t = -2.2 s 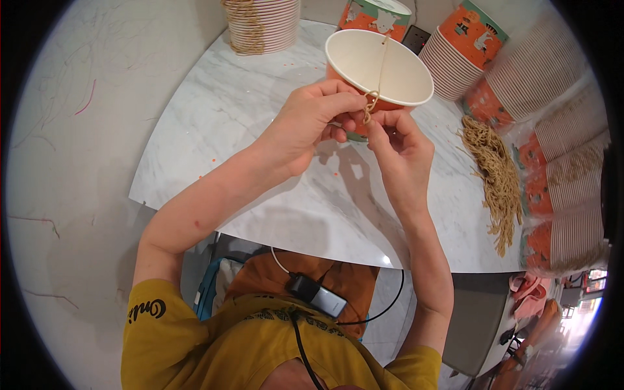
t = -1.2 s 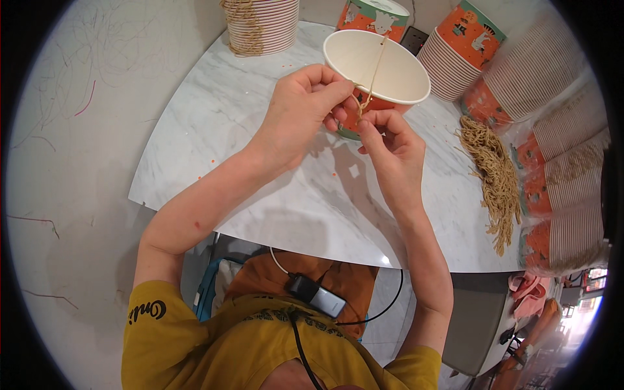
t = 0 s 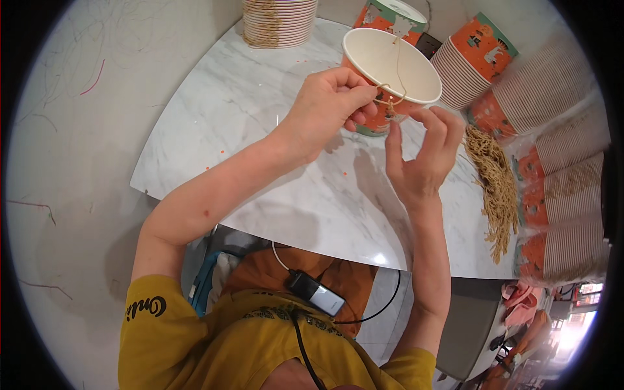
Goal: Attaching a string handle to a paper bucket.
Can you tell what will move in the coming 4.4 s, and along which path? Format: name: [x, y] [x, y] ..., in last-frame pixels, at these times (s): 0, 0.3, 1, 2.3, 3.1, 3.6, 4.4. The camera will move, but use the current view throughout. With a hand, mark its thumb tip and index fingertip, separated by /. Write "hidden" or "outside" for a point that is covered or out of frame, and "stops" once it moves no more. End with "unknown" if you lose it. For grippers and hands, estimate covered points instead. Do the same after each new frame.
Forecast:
tan string handle: [403, 90] [402, 85] [402, 89] [397, 83] [392, 76] [403, 83] [405, 86]
right hand: [401, 126]/[413, 108] [394, 115]/[404, 92] [398, 111]/[402, 106] [398, 106]/[397, 97] [391, 107]/[390, 90] [402, 104]/[402, 96] [388, 122]/[398, 102]

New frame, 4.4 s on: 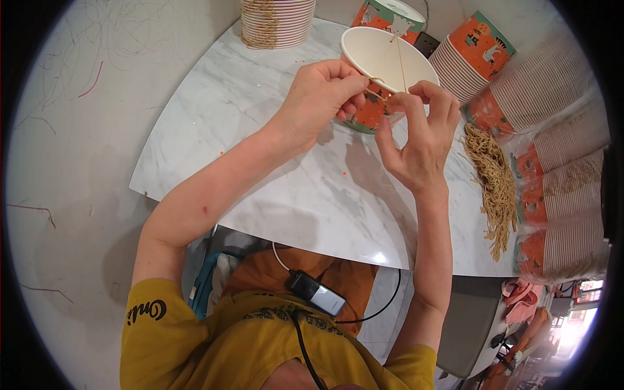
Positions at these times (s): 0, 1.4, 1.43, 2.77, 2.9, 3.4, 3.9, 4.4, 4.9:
tan string handle: [405, 86] [400, 90] [400, 89] [407, 79] [409, 81] [423, 95] stops
left hand: [367, 77]/[363, 91] [352, 68]/[351, 82] [352, 68]/[351, 82] [382, 112]/[389, 107] [379, 108]/[388, 104] [371, 101]/[379, 99] [361, 108]/[369, 96] [382, 113]/[379, 118] [380, 112]/[383, 114]
right hand: [387, 122]/[398, 102] [391, 120]/[387, 109] [390, 117]/[387, 108] [403, 109]/[400, 90] [406, 108]/[405, 95] [434, 101]/[435, 97] [401, 133]/[399, 121] [385, 126]/[389, 120] [384, 128]/[386, 127]

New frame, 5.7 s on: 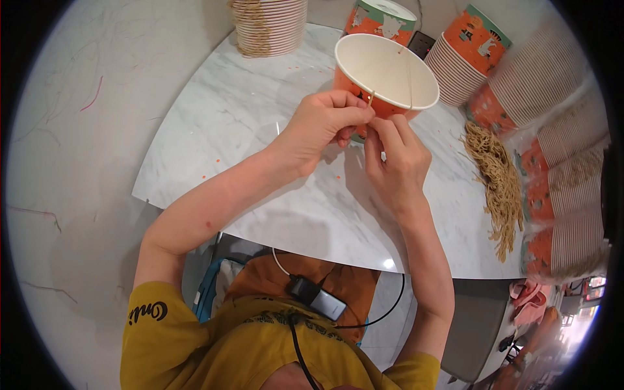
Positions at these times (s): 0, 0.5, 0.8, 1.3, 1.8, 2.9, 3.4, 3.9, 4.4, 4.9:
orange paper bucket: [382, 85] [386, 87] [388, 88] [385, 86] [386, 86] [371, 81] [382, 93] [383, 108] [372, 96] [368, 83]
tan string handle: [410, 105] [412, 111] [404, 117] [403, 115] [400, 116] [373, 130] [423, 112] [409, 100] [425, 94] [405, 91]
left hand: [367, 113]/[371, 114] [363, 113]/[365, 113] [361, 107]/[361, 110] [360, 106]/[357, 107] [362, 102]/[356, 109] [360, 104]/[380, 83] [373, 138]/[397, 126] [349, 87]/[345, 79] [356, 102]/[363, 97] [356, 103]/[366, 93]
right hand: [373, 135]/[373, 128] [370, 139]/[369, 133] [369, 144]/[369, 140] [372, 145]/[370, 139] [368, 146]/[366, 137] [391, 139]/[388, 128] [435, 113]/[438, 106] [447, 108]/[441, 109] [446, 108]/[435, 104] [412, 115]/[405, 111]

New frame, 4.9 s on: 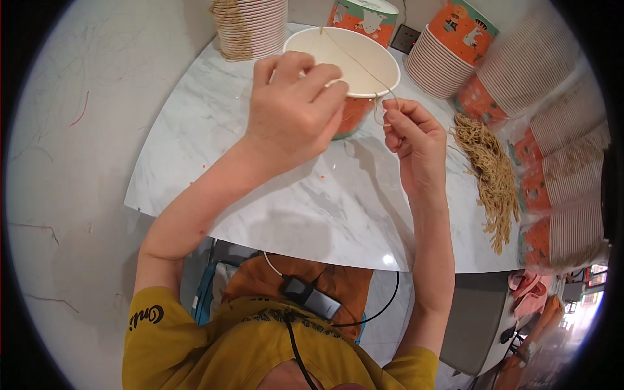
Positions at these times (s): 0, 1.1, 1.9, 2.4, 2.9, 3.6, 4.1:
tan string handle: [384, 86] [368, 91] [384, 99] [350, 65] [392, 96] [409, 100] [399, 104]
left hand: [333, 101]/[342, 90] [339, 112]/[362, 100] [360, 111]/[369, 101] [361, 119]/[374, 108] [358, 118]/[374, 104] [358, 138]/[371, 130] [352, 136]/[359, 130]
right hand: [392, 110]/[385, 106] [382, 112]/[377, 115] [377, 112]/[376, 106] [374, 118]/[381, 117] [403, 114]/[393, 116] [424, 125]/[410, 125] [411, 125]/[398, 126]

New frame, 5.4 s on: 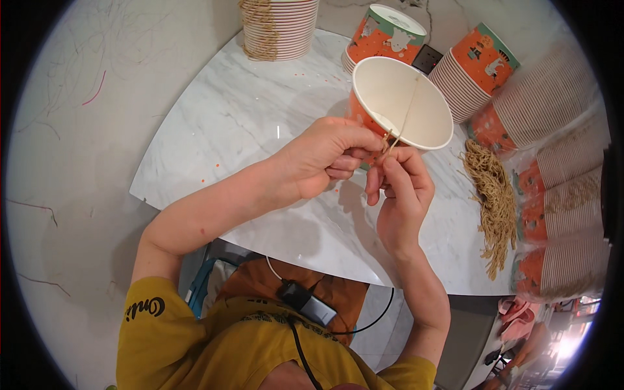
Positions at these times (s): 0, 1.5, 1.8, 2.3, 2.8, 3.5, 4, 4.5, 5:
orange paper bucket: [398, 110] [414, 117] [399, 101] [400, 87] [409, 77] [423, 73] [412, 80] [372, 132] [401, 96]
tan string handle: [400, 135] [430, 137] [434, 128] hidden hidden hidden hidden hidden hidden
left hand: [377, 140]/[377, 146] [354, 111]/[383, 88] [356, 118]/[369, 103] [351, 97]/[351, 103] [339, 83]/[345, 91] [334, 97]/[340, 98] [345, 92]/[344, 98] [338, 71]/[340, 70] [336, 117]/[341, 122]
right hand: [394, 157]/[385, 164] [416, 154]/[404, 140] [424, 148]/[408, 141] [378, 156]/[371, 140] [407, 137]/[393, 120] [454, 135]/[449, 128] [461, 133]/[460, 136] [448, 133]/[444, 138] [458, 134]/[453, 129]

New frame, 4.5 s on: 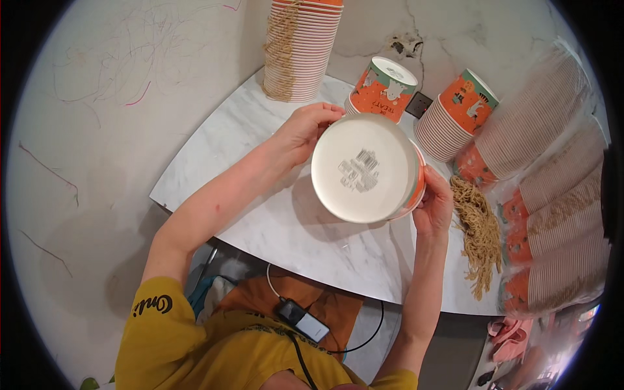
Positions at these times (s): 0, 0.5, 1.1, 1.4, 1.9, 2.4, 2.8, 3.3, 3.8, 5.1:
orange paper bucket: [369, 168] [393, 139] [425, 41] [390, 16] outside outside outside outside outside outside
tan string handle: hidden hidden [343, 63] hidden hidden hidden outside outside [294, 4] [287, 0]
left hand: [344, 117]/[346, 116] [340, 154]/[344, 159] [345, 16]/[352, 16] outside outside outside outside outside outside outside
right hand: [431, 168]/[427, 172] [439, 169]/[436, 165] [393, 169]/[380, 163] [374, 180]/[370, 170] [364, 188]/[364, 175] [362, 191]/[363, 176] [362, 191]/[362, 177] [362, 191]/[361, 178] [358, 196]/[357, 183] [359, 193]/[356, 184]

